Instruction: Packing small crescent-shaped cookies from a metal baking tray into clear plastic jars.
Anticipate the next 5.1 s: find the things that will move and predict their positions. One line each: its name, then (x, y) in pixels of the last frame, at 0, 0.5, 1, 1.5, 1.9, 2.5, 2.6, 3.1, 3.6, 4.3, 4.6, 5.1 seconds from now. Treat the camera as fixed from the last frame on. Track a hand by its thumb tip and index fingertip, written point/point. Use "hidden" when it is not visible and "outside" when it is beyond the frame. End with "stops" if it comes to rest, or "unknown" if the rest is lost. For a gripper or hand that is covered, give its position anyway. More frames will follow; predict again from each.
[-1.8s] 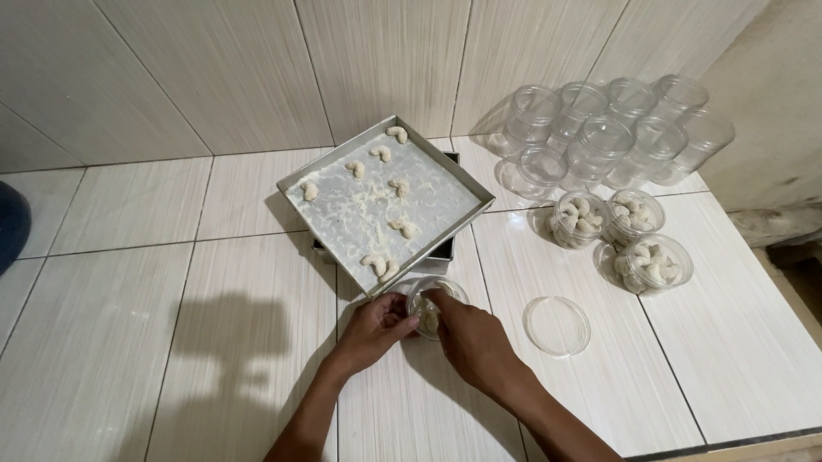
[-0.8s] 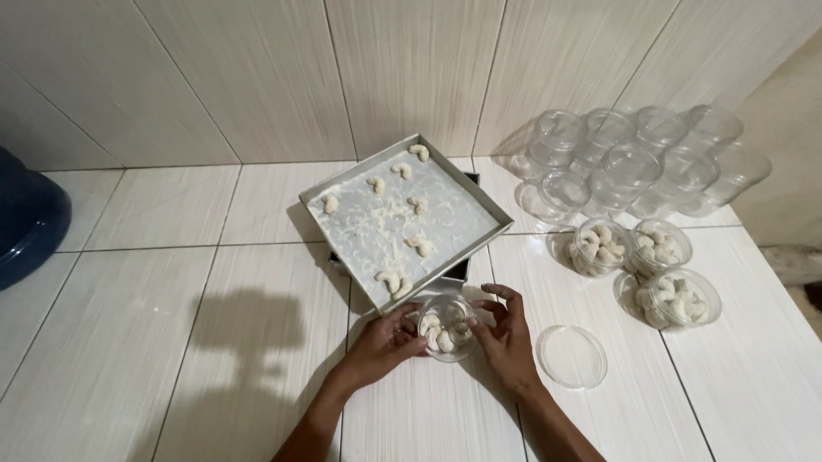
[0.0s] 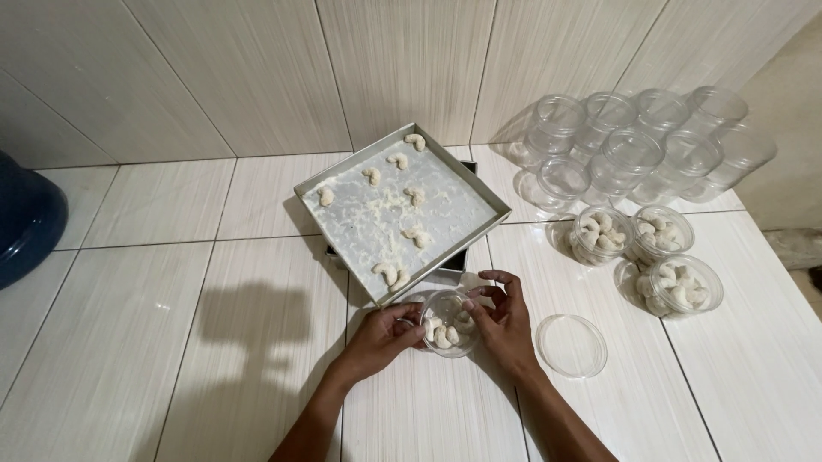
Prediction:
crescent-shaped cookie: (387, 269) (387, 269) (387, 269) (387, 269) (387, 269) (391, 268) (391, 268) (397, 235) (401, 228) (408, 231) (416, 236) hidden
right hand: (466, 302)/(481, 277) (471, 300)/(485, 277) (468, 301)/(483, 277) (469, 301)/(482, 276) (484, 291)/(483, 277) (390, 276)/(395, 257) (392, 273)/(395, 263) (400, 235)/(388, 227) (405, 222)/(411, 231) (415, 234)/(415, 224) (421, 242)/(423, 228) (448, 326)/(441, 307)

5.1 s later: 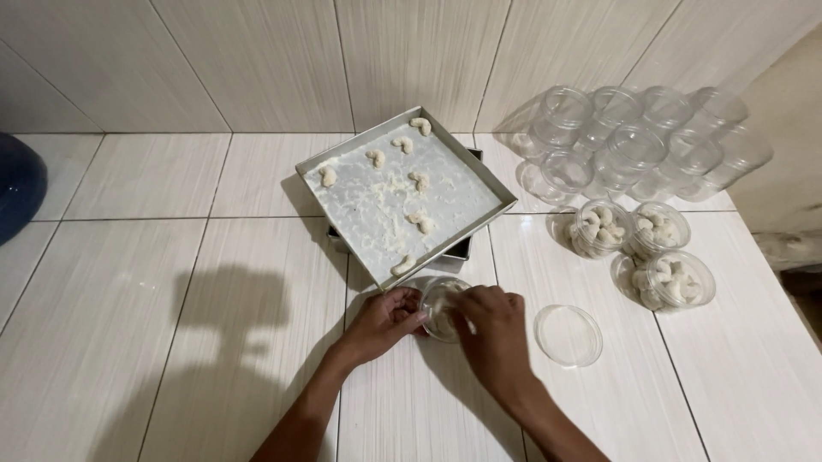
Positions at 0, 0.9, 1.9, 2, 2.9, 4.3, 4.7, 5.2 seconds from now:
right hand: (450, 314)/(444, 295) (449, 311)/(443, 323) (454, 306)/(443, 307) (460, 304)/(454, 301) (467, 329)/(443, 292) (460, 324)/(447, 293) (461, 327)/(444, 289) (473, 327)/(457, 306)

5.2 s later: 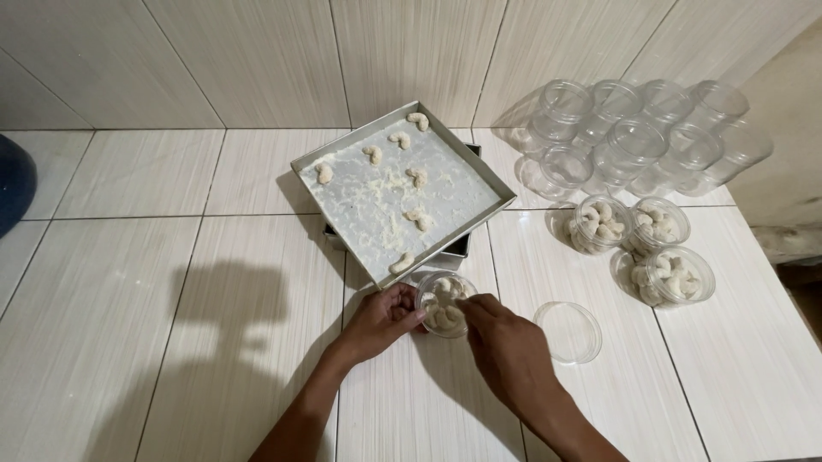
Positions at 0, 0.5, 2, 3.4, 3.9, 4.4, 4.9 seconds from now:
crescent-shaped cookie: (402, 263) (402, 263) (402, 263) (402, 263) (402, 263) (403, 266) (401, 244)
right hand: (471, 325)/(456, 304) (435, 314)/(430, 304) (441, 313)/(438, 310) (473, 304)/(463, 292) (458, 265)/(454, 257) (413, 258)/(400, 261) (414, 245)/(412, 244)

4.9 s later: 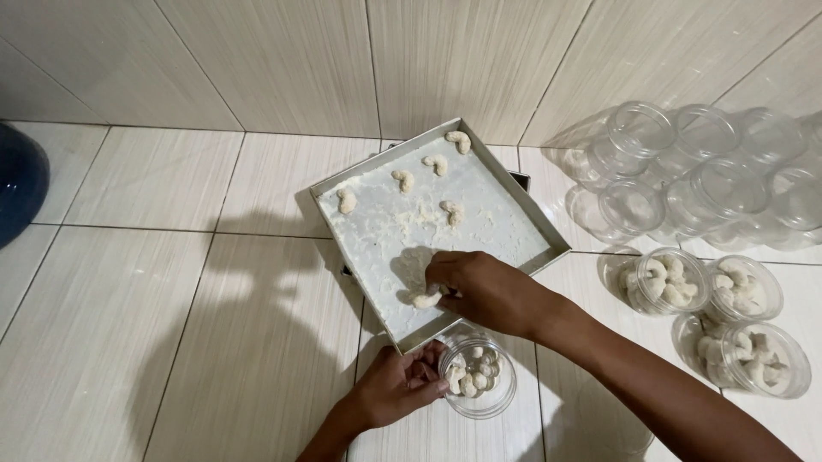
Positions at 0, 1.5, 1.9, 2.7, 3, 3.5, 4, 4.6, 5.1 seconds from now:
crescent-shaped cookie: (426, 300) (479, 294) (494, 386) (487, 386) hidden hidden hidden hidden hidden
right hand: (441, 301)/(440, 302) (494, 304)/(489, 285) (496, 393)/(497, 370) (487, 397)/(488, 374) (473, 390)/(472, 381) (464, 373)/(463, 371) (469, 375)/(460, 363) (470, 372)/(463, 366) (469, 378)/(456, 355)

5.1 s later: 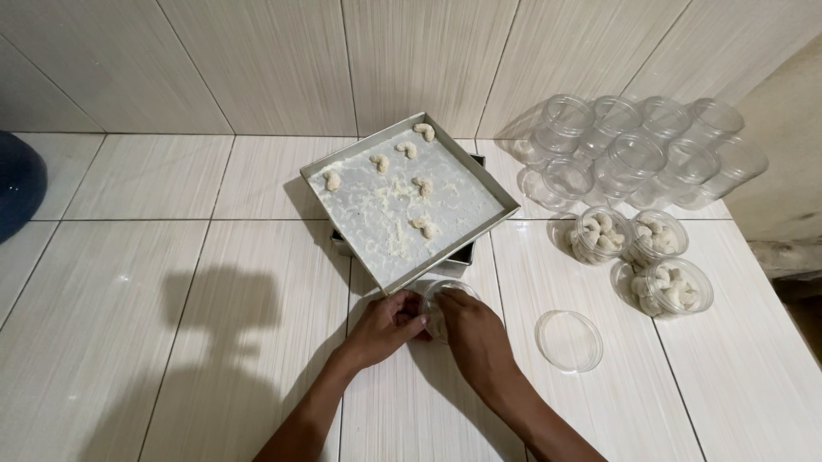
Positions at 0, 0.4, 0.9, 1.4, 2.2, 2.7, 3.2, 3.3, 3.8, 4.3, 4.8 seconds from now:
right hand: (448, 319)/(436, 301) (467, 304)/(461, 285) (455, 306)/(453, 290) (455, 306)/(454, 289) (449, 307)/(446, 286) (457, 302)/(453, 283) (448, 311)/(436, 295) (448, 313)/(439, 298) (449, 309)/(441, 294) (449, 304)/(439, 294) (448, 308)/(434, 297)

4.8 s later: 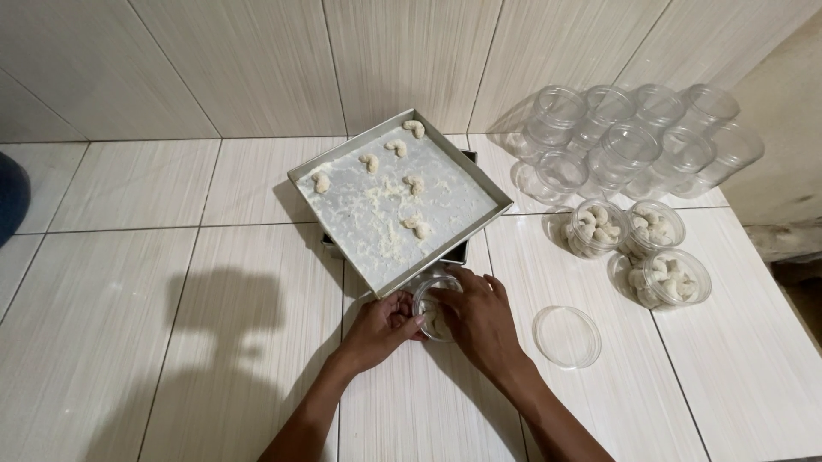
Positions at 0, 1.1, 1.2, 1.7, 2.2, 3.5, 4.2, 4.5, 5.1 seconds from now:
clear plastic jar with cookies: (441, 308) (454, 319) (458, 320) (459, 325) (460, 325) (463, 326) (464, 331) (462, 335) (460, 336)
left hand: (426, 318)/(421, 314) (431, 321)/(430, 321) (433, 321)/(432, 323) (444, 312)/(436, 301) (449, 310)/(441, 306) (476, 321)/(443, 294) (454, 330)/(452, 304) (447, 333)/(450, 307) (445, 332)/(444, 308)
right hand: (444, 307)/(430, 296) (475, 300)/(498, 265) (474, 299)/(496, 258) (472, 307)/(497, 262) (471, 306)/(493, 264) (471, 307)/(491, 265) (477, 305)/(492, 266) (490, 273)/(489, 247) (390, 212)/(417, 212)

